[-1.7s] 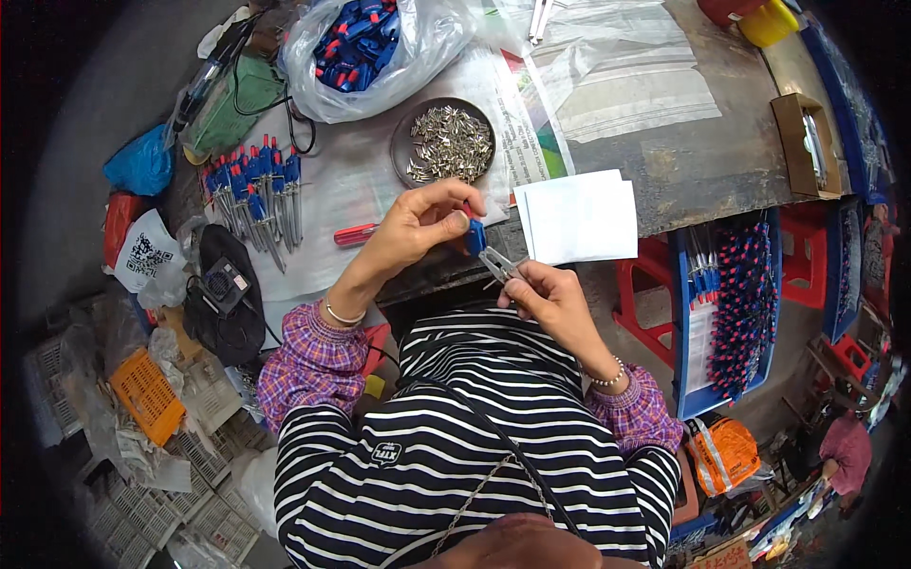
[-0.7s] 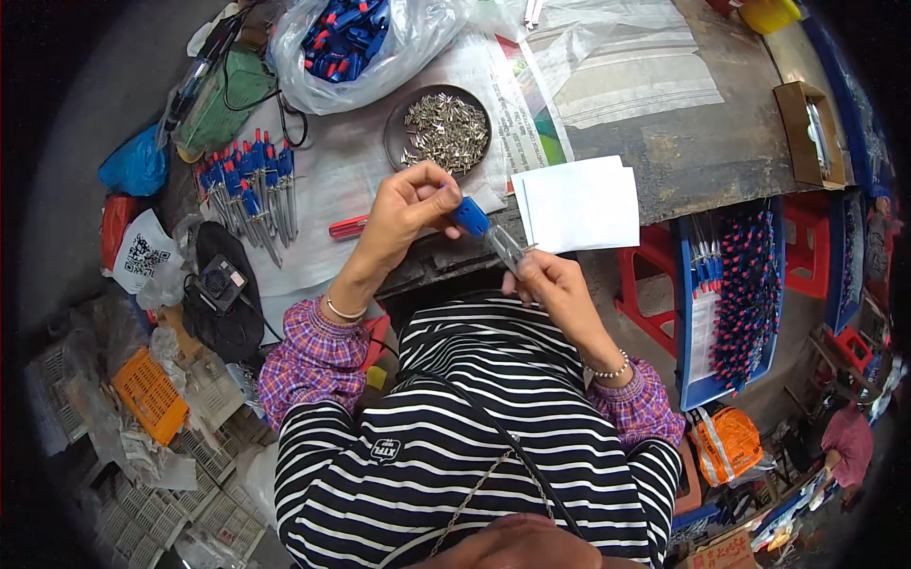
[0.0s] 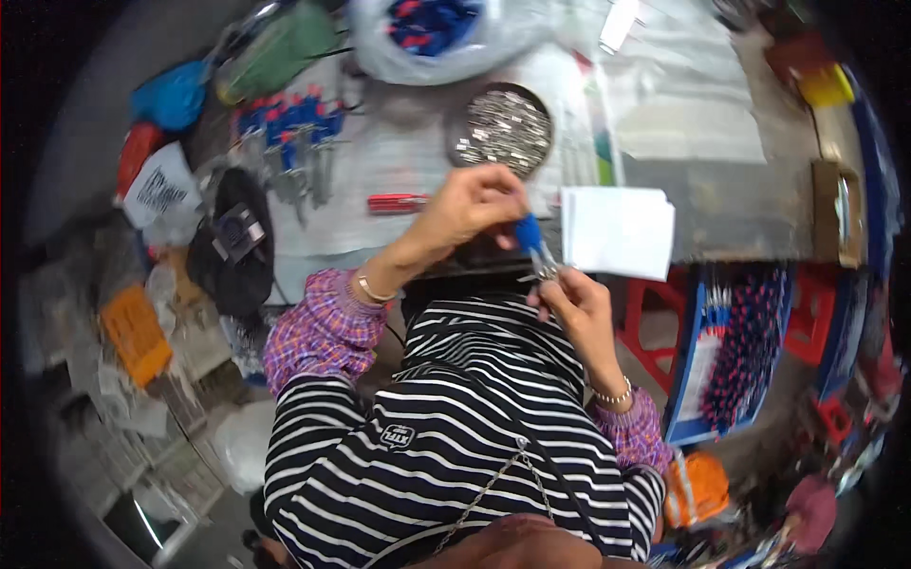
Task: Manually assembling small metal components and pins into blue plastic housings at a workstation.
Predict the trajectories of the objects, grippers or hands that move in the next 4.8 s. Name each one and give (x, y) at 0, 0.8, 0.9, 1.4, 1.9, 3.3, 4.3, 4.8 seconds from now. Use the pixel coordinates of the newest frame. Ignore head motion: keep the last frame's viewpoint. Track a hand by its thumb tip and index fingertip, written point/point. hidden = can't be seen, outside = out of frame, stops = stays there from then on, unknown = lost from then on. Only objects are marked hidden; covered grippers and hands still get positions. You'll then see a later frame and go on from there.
blue plastic housing with red tip: (528, 232) (521, 265) (518, 268) (520, 281) (510, 277) (504, 289) stops
metal compass legs: (545, 266) (542, 288) (539, 290) (536, 299) (530, 296) (525, 302) stops
left hand: (526, 203)/(524, 202) (506, 280)/(528, 256) (507, 284)/(526, 261) (505, 296)/(523, 277) (496, 292)/(511, 269) (492, 300)/(509, 277) stops
right hand: (544, 286)/(537, 290) (543, 292)/(543, 310) (541, 294)/(543, 314) (534, 299)/(535, 316) (525, 301)/(526, 320) (523, 310)/(524, 327) stops

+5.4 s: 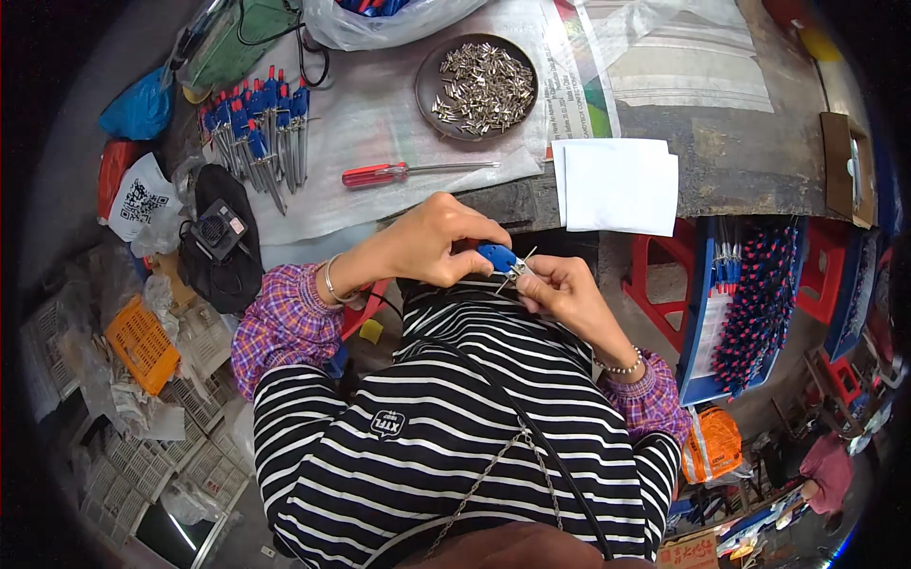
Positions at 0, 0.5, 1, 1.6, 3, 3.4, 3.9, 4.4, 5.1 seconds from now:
blue plastic housing with red tip: (497, 257) (498, 253) (504, 252) (505, 250) (533, 213) (510, 266) (502, 281) (500, 276) (501, 272)
metal compass legs: (521, 273) (520, 271) (528, 268) (527, 266) (549, 249) (535, 275) (527, 290) stops
left hand: (481, 270)/(502, 247) (483, 266)/(505, 243) (484, 266)/(507, 242) (491, 260)/(518, 238) (485, 144)/(502, 122) (492, 277)/(521, 248) (485, 296)/(510, 269) (484, 285)/(505, 262) (483, 281)/(504, 257)
right hand: (516, 281)/(520, 296) (516, 277)/(515, 290) (524, 275)/(528, 290) (520, 275)/(522, 292) (544, 250)/(534, 262) (536, 280)/(535, 298) (525, 294)/(537, 314) (523, 293)/(529, 314) (524, 287)/(528, 309)

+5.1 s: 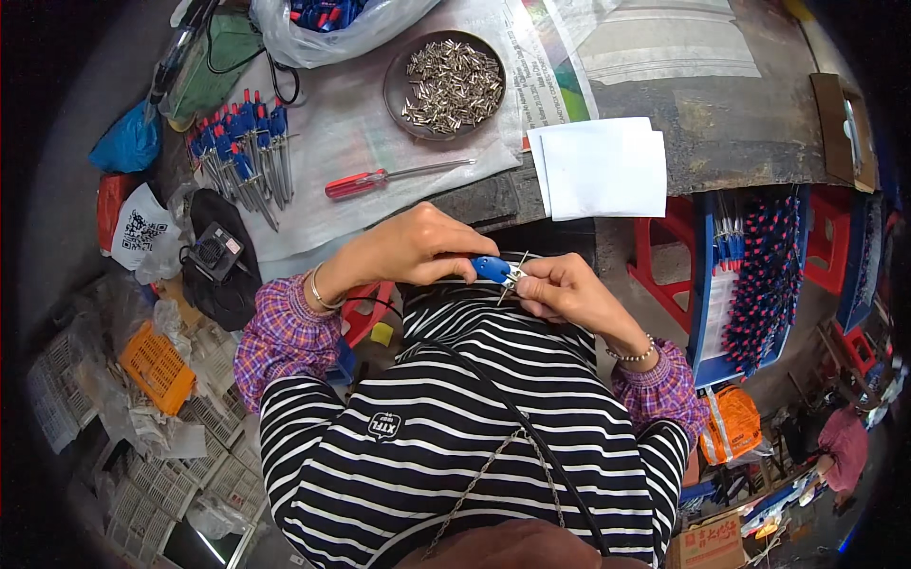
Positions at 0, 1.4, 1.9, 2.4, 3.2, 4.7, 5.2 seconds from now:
blue plastic housing with red tip: (491, 269) (514, 207) (515, 205) (509, 195) (502, 190) (500, 212) (490, 225)
metal compass legs: (518, 279) (537, 250) (536, 248) (530, 240) (525, 238) (524, 243) (517, 250)
left hand: (473, 280)/(492, 254) (438, 94)/(446, 79) (427, 98)/(436, 88) (424, 110)/(426, 95) (423, 111)/(427, 102) (483, 219)/(495, 187) (478, 240)/(487, 206)
right hand: (516, 282)/(522, 304) (529, 247)/(518, 251) (527, 245)/(516, 250) (522, 237)/(510, 241) (515, 233)/(503, 233) (522, 247)/(516, 266) (517, 255)/(508, 270)

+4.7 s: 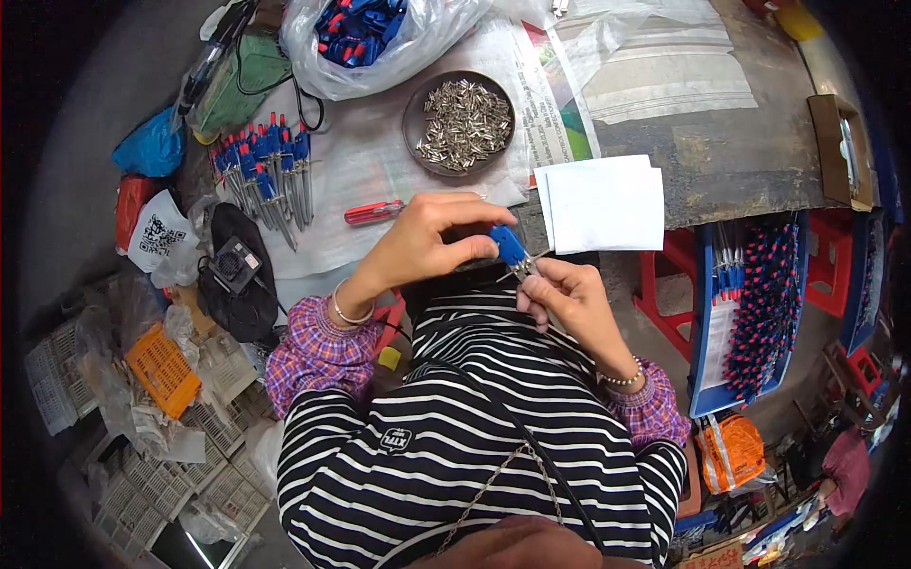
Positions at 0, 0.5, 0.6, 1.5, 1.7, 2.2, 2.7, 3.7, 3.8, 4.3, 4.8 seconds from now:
blue plastic housing with red tip: (507, 245) (497, 257) (496, 258) (490, 281) (511, 246) (520, 234) (517, 232) (509, 237) (508, 238) (554, 238) (560, 227)
metal compass legs: (528, 275) (521, 281) (521, 282) (515, 298) (531, 275) (539, 269) (535, 265) (524, 270) (524, 270) (568, 276) (570, 266)
red-handled screwdriver: (399, 208) (399, 208) (399, 208) (399, 208) (399, 208) (399, 208) (399, 208) (399, 208) (399, 208) (414, 209) (434, 217)
left hand: (490, 251)/(502, 222) (486, 271)/(495, 239) (486, 273)/(494, 240) (475, 294)/(496, 267) (477, 217)/(493, 182) (466, 136)/(468, 124) (490, 219)/(497, 208) (500, 241)/(506, 215) (501, 241)/(507, 212) (404, 217)/(411, 188) (434, 234)/(427, 218)
right hand: (527, 278)/(520, 296) (521, 286)/(513, 300) (520, 287)/(513, 301) (514, 304)/(519, 324) (526, 282)/(522, 300) (534, 269)/(527, 283) (529, 268)/(522, 280) (522, 283)/(514, 284) (523, 284)/(514, 284) (565, 276)/(553, 284) (566, 261)/(551, 266)

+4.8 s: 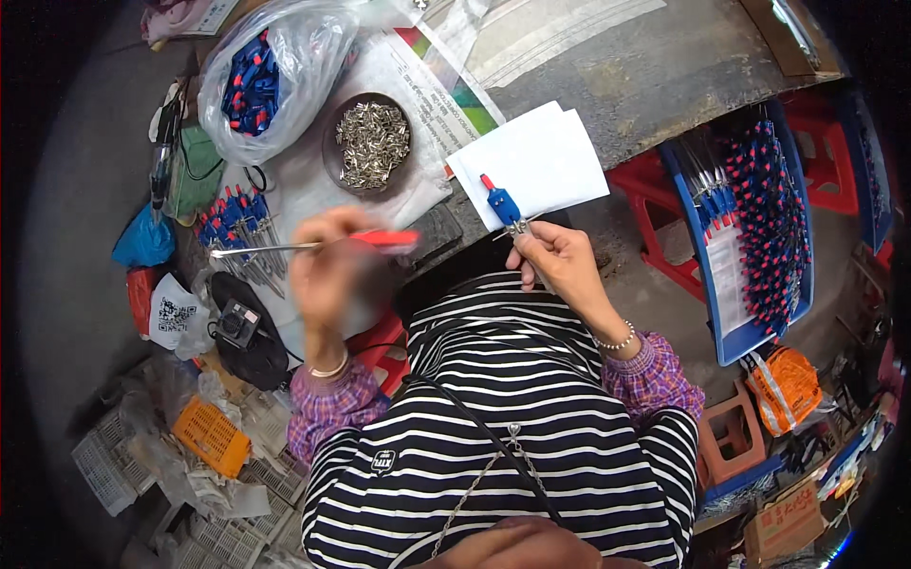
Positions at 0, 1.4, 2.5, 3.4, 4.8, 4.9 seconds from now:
blue plastic housing with red tip: (503, 206) (505, 212) (472, 296) (468, 302) (535, 221) (531, 220)
metal compass legs: (525, 242) (531, 251) (499, 297) hidden (560, 260) (557, 265)
red-handled screwdriver: (330, 243) (393, 228) (354, 238) (354, 238) (348, 237) (354, 227)
left hand: (363, 254)/(352, 241) (412, 229)/(417, 215) (462, 315)/(471, 278) (457, 318)/(468, 291) (359, 252)/(362, 234) (382, 238)/(378, 229)
right hand: (518, 239)/(507, 248) (522, 244)/(510, 251) (486, 291)/(476, 286) (476, 303)/(472, 308) (534, 236)/(527, 230) (530, 237)/(523, 228)

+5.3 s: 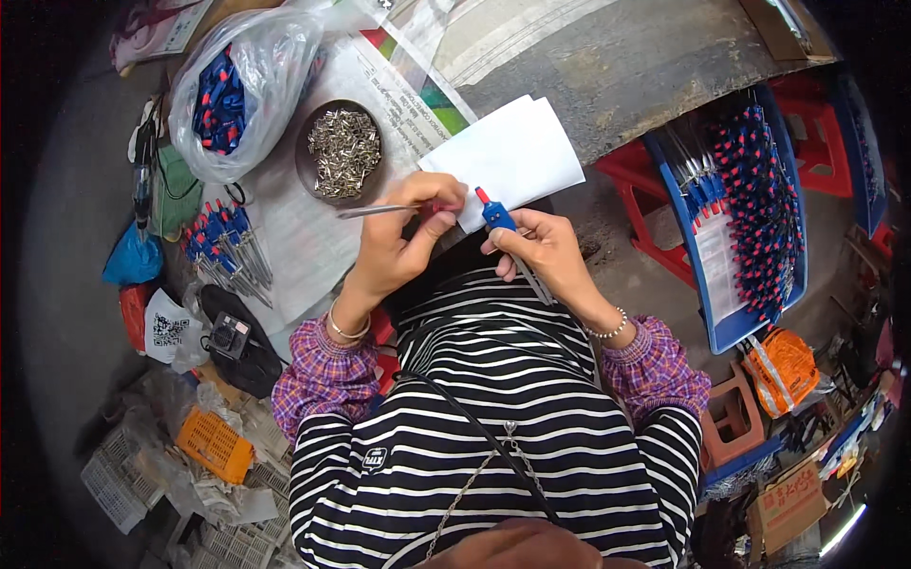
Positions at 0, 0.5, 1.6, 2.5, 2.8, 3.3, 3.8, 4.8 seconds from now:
blue plastic housing with red tip: (497, 218) (502, 217) (503, 216) (425, 255) (286, 254) hidden hidden hidden
metal compass legs: (530, 273) (529, 277) (535, 271) (454, 288) (320, 290) hidden hidden hidden
red-handled screwdriver: (410, 208) (415, 280) (384, 250) (351, 230) stops
left hand: (445, 219)/(444, 210) (471, 253)/(481, 251) (398, 240)/(406, 221) (420, 269)/(416, 230) (294, 261)/(274, 224) (263, 224)/(254, 198) (241, 183)/(238, 159) (255, 187)/(245, 168)
right hand: (495, 234)/(487, 234) (493, 235)/(486, 234) (503, 231)/(493, 229) (433, 271)/(429, 212) (420, 292)/(405, 226) (438, 287)/(419, 258) (359, 173)/(292, 158) (373, 27)/(367, 20)

